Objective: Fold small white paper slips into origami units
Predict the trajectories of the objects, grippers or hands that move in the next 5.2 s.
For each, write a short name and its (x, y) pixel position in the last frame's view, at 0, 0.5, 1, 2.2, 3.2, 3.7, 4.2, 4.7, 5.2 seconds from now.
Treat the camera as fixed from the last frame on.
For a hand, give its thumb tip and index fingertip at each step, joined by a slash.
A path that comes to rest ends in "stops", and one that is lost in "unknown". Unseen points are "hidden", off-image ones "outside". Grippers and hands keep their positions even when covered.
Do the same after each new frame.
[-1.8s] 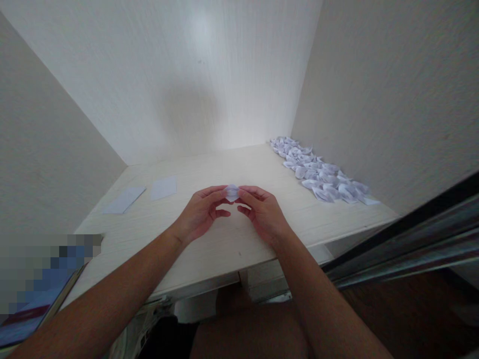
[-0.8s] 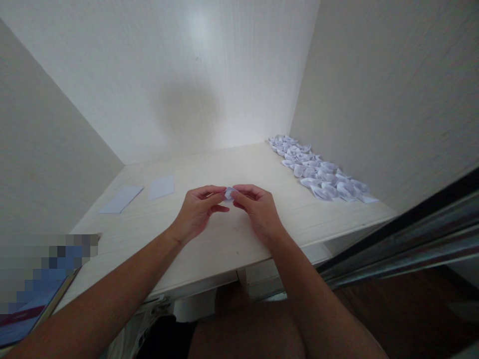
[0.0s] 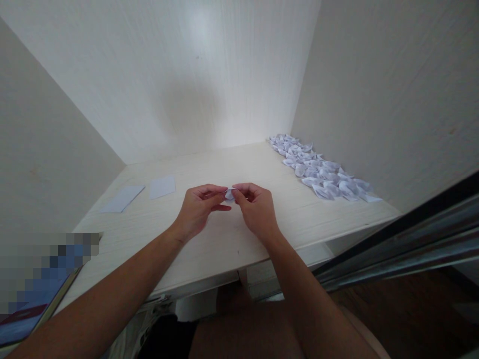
small folded white origami unit: (229, 194) (230, 195) (226, 194) (228, 201) (218, 191) (226, 196) stops
right hand: (232, 189)/(229, 189) (231, 190)/(229, 189) (230, 191)/(225, 191) (231, 193)/(229, 194) (225, 199)/(220, 192) (232, 198)/(227, 194) (232, 198)/(231, 200) stops

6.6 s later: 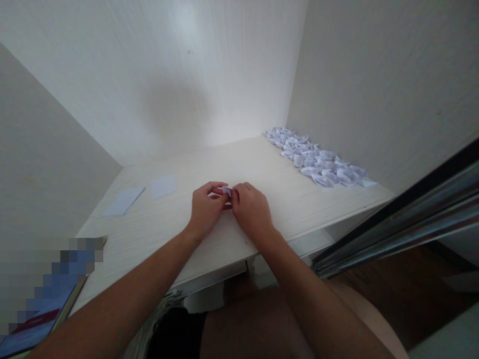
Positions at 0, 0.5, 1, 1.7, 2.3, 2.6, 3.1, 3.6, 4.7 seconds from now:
small folded white origami unit: (228, 192) (231, 195) (230, 202) (248, 211) (248, 215) (249, 205) (245, 197) (247, 195) (244, 198)
left hand: (235, 192)/(229, 186) (228, 192)/(230, 189) (225, 195)/(227, 197) (247, 216)/(240, 219) (248, 218)/(240, 223) (246, 212)/(240, 213) (244, 203)/(244, 203) (243, 198)/(247, 197) (239, 198)/(242, 202)
right hand: (234, 190)/(232, 195) (240, 193)/(234, 189) (232, 212)/(232, 200) (253, 211)/(255, 214) (252, 211)/(255, 215) (250, 209)/(249, 208) (253, 198)/(246, 202) stops

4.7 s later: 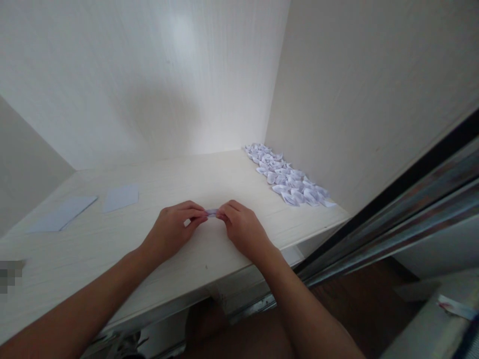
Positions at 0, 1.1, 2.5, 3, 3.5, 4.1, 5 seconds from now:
small folded white origami unit: (212, 213) (229, 193) hidden hidden hidden hidden hidden
thin stack of white paper slips: (121, 197) (121, 197) (121, 197) (121, 197) (129, 204) (153, 241) (162, 239)
left hand: (205, 214)/(209, 218) (225, 196)/(224, 199) (237, 166)/(239, 151) (183, 198)/(183, 182) (137, 208)/(140, 201) (160, 287)/(168, 242) (169, 256)/(168, 226)
right hand: (221, 215)/(216, 218) (212, 223)/(216, 223) (208, 234)/(216, 240) (211, 225)/(219, 231) (209, 225)/(218, 227) (211, 223)/(220, 223) (214, 222)/(222, 225)

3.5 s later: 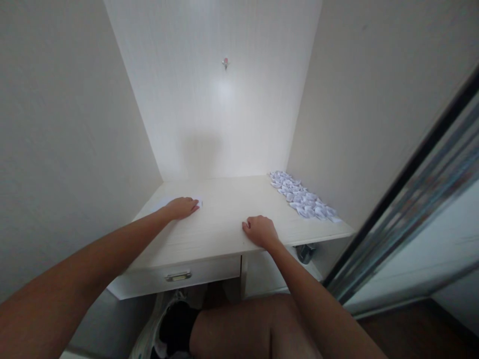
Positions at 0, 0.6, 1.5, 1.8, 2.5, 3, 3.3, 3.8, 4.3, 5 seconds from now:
thin stack of white paper slips: (195, 203) (214, 223) (216, 225) (215, 211) (217, 200) (215, 202) (215, 200) (213, 201) hidden hidden
single white paper slip: hidden hidden hidden hidden hidden hidden hidden (209, 187) (220, 188) (223, 185)
left hand: (199, 206)/(199, 203) (216, 251)/(218, 229) (220, 235)/(217, 220) (220, 215)/(215, 209) (219, 202)/(216, 199) (217, 201)/(215, 199) (216, 202)/(215, 202) (203, 188)/(202, 190) (211, 187)/(209, 189) (216, 193)/(208, 187)
right hand: (245, 221)/(249, 226) (246, 220)/(250, 223) (248, 220)/(252, 224) (247, 220)/(250, 225) (229, 213)/(229, 207) (222, 201)/(219, 203) (223, 201)/(220, 202) (223, 206)/(221, 199) (220, 195)/(219, 194) (230, 186)/(232, 185)

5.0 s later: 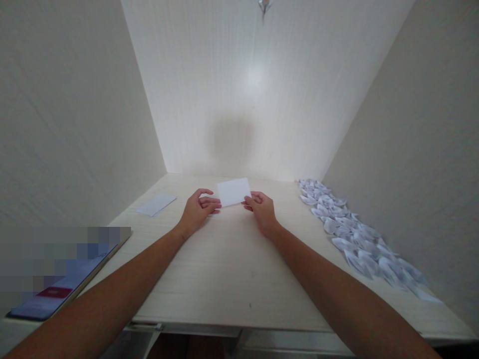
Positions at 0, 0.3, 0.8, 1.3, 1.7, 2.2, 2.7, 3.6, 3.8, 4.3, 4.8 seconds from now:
single white paper slip: (234, 192) (234, 198) (233, 209) (228, 202) (229, 204) stops
left hand: (221, 204)/(213, 193) (223, 213)/(222, 184) (231, 219)/(232, 205) (229, 204)/(226, 205) (227, 202)/(222, 190) (226, 201)/(223, 194) (226, 202)/(223, 196) (225, 201)/(222, 197) (225, 201)/(222, 197) stops
right hand: (244, 196)/(247, 194) (246, 195)/(245, 192) (240, 201)/(247, 195) (240, 197)/(237, 198) (235, 200)/(240, 200) (237, 200)/(240, 195) (237, 200)/(239, 197) (237, 200)/(239, 197) (237, 200)/(239, 197) (237, 200)/(239, 197) (234, 203)/(236, 199)

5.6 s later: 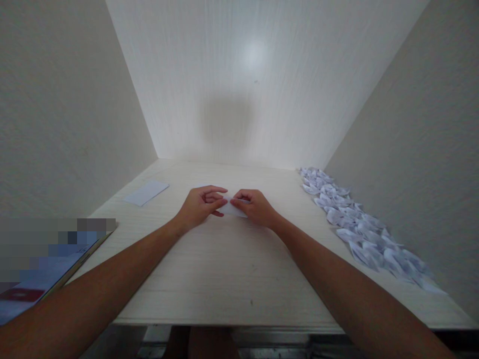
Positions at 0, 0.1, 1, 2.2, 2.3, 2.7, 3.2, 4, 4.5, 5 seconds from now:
single white paper slip: (230, 206) (230, 207) (232, 206) (236, 203) (236, 204) (236, 203) stops
left hand: (231, 201)/(228, 193) (230, 201)/(227, 192) (233, 207)/(229, 197) (234, 201)/(225, 207) (234, 202)/(224, 208) (235, 200)/(224, 209) (236, 201)/(222, 211) (238, 205)/(221, 212) (241, 207)/(223, 213) (243, 210)/(226, 215)
right hand: (231, 200)/(232, 206) (231, 200)/(232, 206) (228, 199)/(228, 205) (233, 192)/(235, 198) (232, 193)/(234, 199) (233, 192)/(234, 198) (233, 191)/(234, 196) (235, 188)/(234, 196) (238, 186)/(236, 193) (241, 184)/(239, 192)

